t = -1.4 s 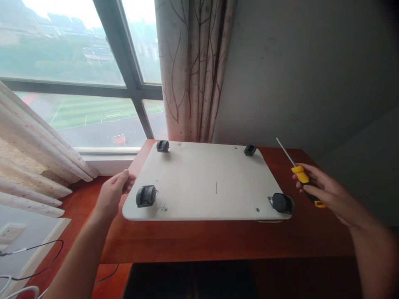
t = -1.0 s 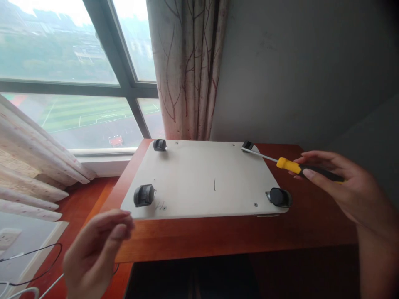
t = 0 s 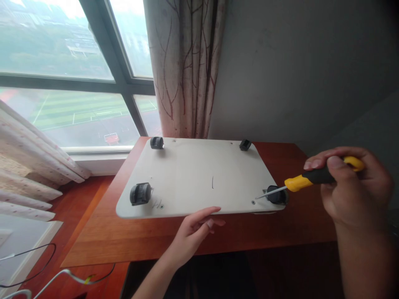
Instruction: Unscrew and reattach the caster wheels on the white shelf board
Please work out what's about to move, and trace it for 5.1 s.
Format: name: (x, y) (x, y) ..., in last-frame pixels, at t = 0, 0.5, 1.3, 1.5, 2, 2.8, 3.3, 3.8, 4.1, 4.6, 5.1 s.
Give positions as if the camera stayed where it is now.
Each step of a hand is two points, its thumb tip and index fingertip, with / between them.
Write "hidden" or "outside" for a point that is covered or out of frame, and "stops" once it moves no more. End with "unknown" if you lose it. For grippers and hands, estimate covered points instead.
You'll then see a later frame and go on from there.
yellow and black screwdriver: (304, 181) (296, 182) (293, 184) (296, 190) (295, 183) (294, 174) (291, 171) (288, 167) (288, 166) (286, 164) (291, 168)
long dark screw: (253, 202) (253, 202) (253, 202) (253, 202) (253, 202) (250, 193) (250, 194) stops
left hand: (214, 221)/(221, 210) (215, 219)/(221, 206) (215, 215)/(221, 201) (215, 216)/(221, 203) (210, 219)/(221, 207) stops
right hand: (324, 160)/(332, 159) (313, 161)/(319, 160) (308, 166)/(314, 165) (312, 169)/(319, 169) (313, 164)/(319, 164) (312, 150)/(314, 148) (307, 145)/(307, 145) (299, 141)/(300, 143) (298, 142)/(298, 144) (299, 140)/(299, 141) (305, 143)/(306, 143)

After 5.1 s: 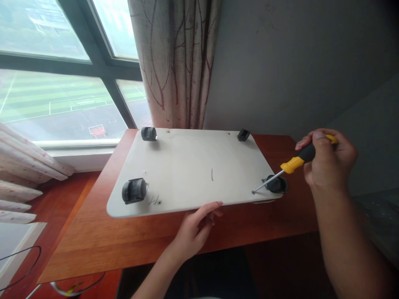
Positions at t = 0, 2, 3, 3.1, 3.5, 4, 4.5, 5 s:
yellow and black screwdriver: (295, 163) hidden (296, 175) (295, 175) (300, 176) stops
left hand: (208, 221)/(220, 206) (208, 220)/(220, 206) (231, 226)/(234, 198) (248, 227)/(245, 195) (260, 212)/(253, 189) (258, 211)/(255, 192) (258, 207)/(256, 192) (258, 206)/(256, 192)

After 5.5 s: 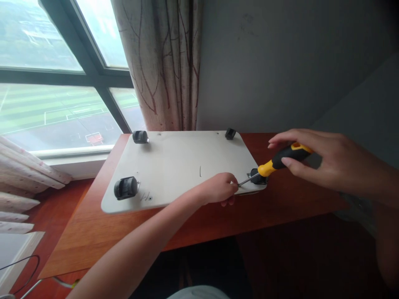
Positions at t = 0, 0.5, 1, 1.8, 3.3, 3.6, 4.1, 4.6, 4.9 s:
yellow and black screwdriver: (271, 166) (269, 165) (271, 168) (273, 168) hidden hidden (318, 154) (258, 157) (257, 158)
left hand: (237, 193)/(243, 192) (231, 186)/(241, 188) (232, 188)/(243, 186) (234, 189)/(242, 188) (241, 192)/(238, 186) (241, 187)/(237, 184) (242, 185)/(238, 182) unknown
right hand: (284, 159)/(271, 148) (287, 162)/(271, 147) (283, 164)/(274, 156) (284, 159)/(278, 152) unknown

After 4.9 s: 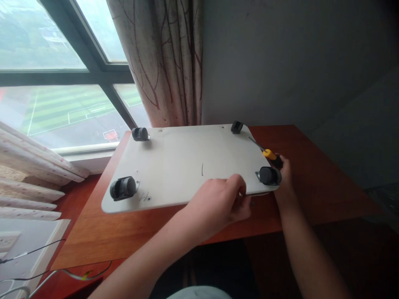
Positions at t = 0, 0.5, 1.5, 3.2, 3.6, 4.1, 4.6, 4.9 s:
yellow and black screwdriver: (268, 154) (268, 155) (261, 149) (266, 146) (260, 113) (237, 101) (234, 101) (229, 98)
long dark screw: (241, 194) (226, 200) (205, 209) (201, 207) stops
left hand: (248, 193)/(245, 189) (200, 219)/(201, 217) (194, 212)/(196, 205) (171, 208)/(174, 199) (175, 208)/(176, 188) stops
right hand: (282, 155)/(278, 157) (281, 156)/(278, 156) (278, 154)/(274, 152) (283, 145)/(281, 147) (273, 101)/(277, 100) (238, 86)/(244, 83) (233, 84)/(245, 86) (227, 89)/(226, 81)

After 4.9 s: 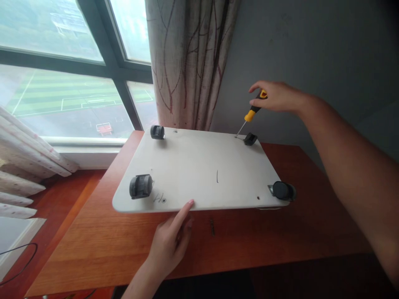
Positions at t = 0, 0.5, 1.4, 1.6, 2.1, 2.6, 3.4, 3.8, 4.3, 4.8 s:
right hand: (252, 104)/(250, 96) (251, 104)/(247, 95) (256, 104)/(253, 97) (259, 99)/(260, 100) (258, 107)/(251, 94) (258, 100)/(259, 96) (257, 104)/(256, 92) (257, 102)/(256, 89) (258, 97)/(264, 96) (259, 100)/(260, 94)

